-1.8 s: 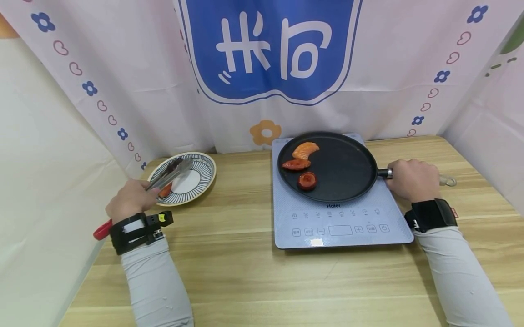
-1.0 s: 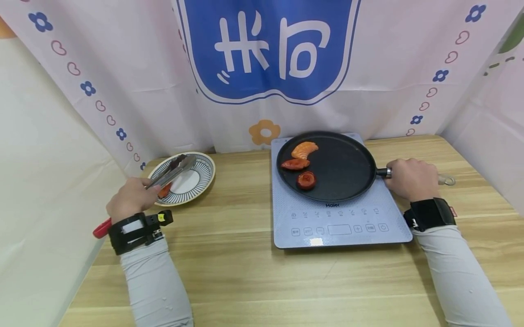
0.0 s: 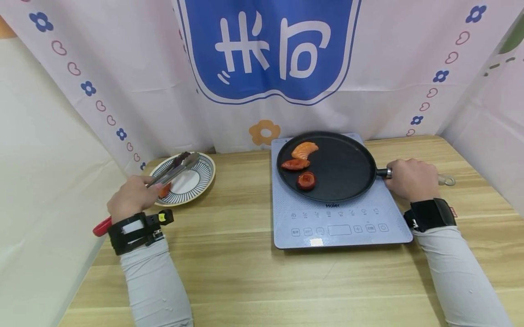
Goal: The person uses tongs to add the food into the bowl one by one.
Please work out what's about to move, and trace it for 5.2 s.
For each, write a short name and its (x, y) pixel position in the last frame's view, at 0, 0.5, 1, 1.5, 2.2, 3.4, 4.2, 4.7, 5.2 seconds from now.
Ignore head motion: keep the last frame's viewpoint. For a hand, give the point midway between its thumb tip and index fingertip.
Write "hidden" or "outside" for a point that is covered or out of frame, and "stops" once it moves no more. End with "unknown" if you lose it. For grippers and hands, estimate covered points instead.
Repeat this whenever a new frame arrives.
metal tongs with red handle: (152, 187) (156, 184) (160, 179) (163, 177) (169, 175) (194, 172) (219, 172) (234, 172) (250, 176)
dark red octopus tentacle: (180, 161) (186, 157) (194, 152) (198, 151) (207, 149) (240, 148) (275, 153) (289, 157) (305, 163)
left hand: (153, 188) (157, 183) (163, 176) (166, 174) (171, 171) (198, 171) (223, 169) (237, 170) (254, 176)

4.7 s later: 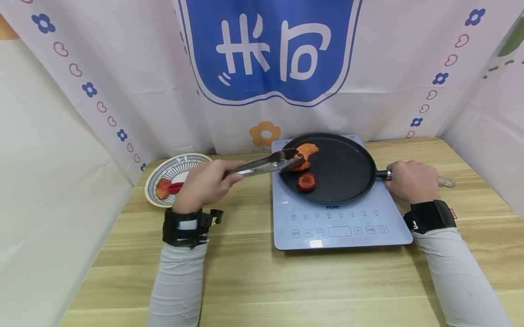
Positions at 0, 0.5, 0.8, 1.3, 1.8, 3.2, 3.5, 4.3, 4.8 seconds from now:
metal tongs with red handle: (235, 174) (251, 177) (256, 178) (268, 184) (273, 189) (273, 193) (272, 191) (264, 187) (252, 186)
dark red octopus tentacle: (290, 158) (305, 165) (314, 168) (328, 178) (330, 186) (330, 193) stops
left hand: (238, 171) (254, 177) (259, 179) (269, 184) (275, 189) (274, 193) (272, 192) (264, 191) (254, 187)

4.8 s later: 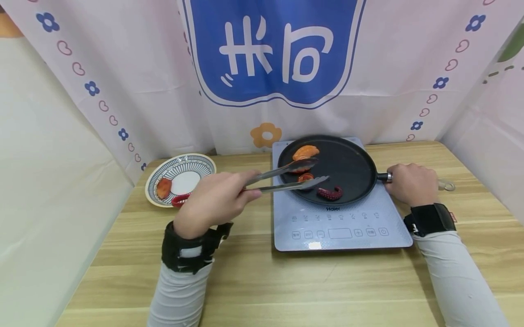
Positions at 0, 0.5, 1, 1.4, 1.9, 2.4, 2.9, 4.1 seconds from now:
metal tongs with red handle: (253, 186) (243, 185) (226, 184) (211, 182) (188, 182) (170, 185) (158, 188) (147, 194)
left hand: (256, 187) (247, 186) (230, 184) (217, 181) (195, 178) (173, 180) (162, 180) (153, 191)

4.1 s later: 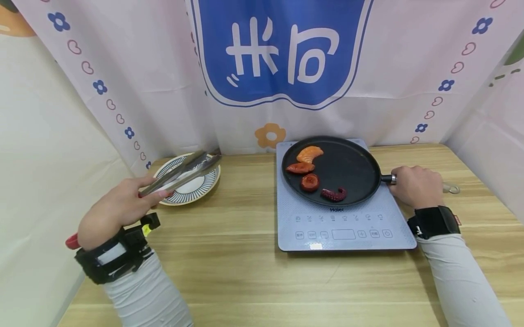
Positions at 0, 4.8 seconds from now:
metal tongs with red handle: (153, 192) (157, 204)
left hand: (159, 189) (151, 209)

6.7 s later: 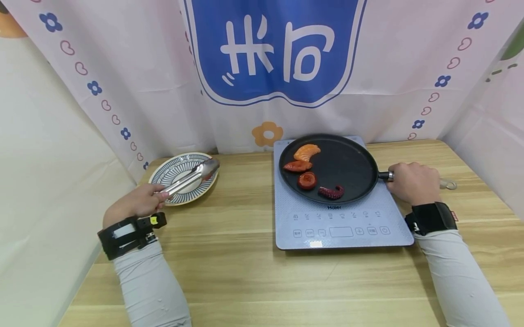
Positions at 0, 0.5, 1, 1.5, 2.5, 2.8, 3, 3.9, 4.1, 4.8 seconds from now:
metal tongs with red handle: (166, 193) (170, 189) (173, 186) (178, 183) (187, 180) (194, 179) (197, 178) (214, 177) (217, 176) (227, 175)
reddish-orange meat piece: (208, 173) (213, 168) (217, 164) (223, 161) (234, 159) (240, 159) (245, 158) (262, 160) (267, 160) (280, 160)
left hand: (164, 194) (167, 190) (168, 186) (174, 185) (184, 184) (189, 185) (192, 184) (207, 183) (211, 183) (220, 181)

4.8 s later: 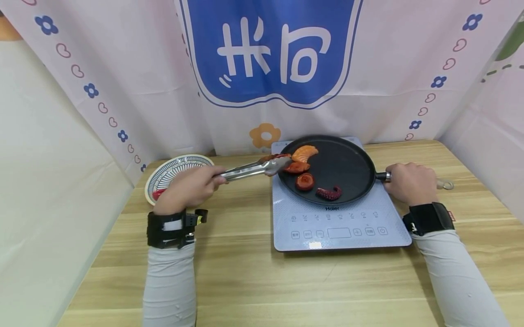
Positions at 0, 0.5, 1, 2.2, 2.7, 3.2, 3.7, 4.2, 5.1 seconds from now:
metal tongs with red handle: (224, 176) (231, 176) (239, 176) (259, 169) (265, 170) (274, 175) (279, 182) (280, 184) (281, 187)
reddish-orange meat piece: (278, 161) (284, 162) (291, 163) (310, 151) (315, 151) (325, 156) (329, 169) (329, 171) (334, 182)
left hand: (218, 183) (223, 182) (230, 183) (248, 175) (254, 174) (264, 177) (272, 184) (273, 187) (277, 190)

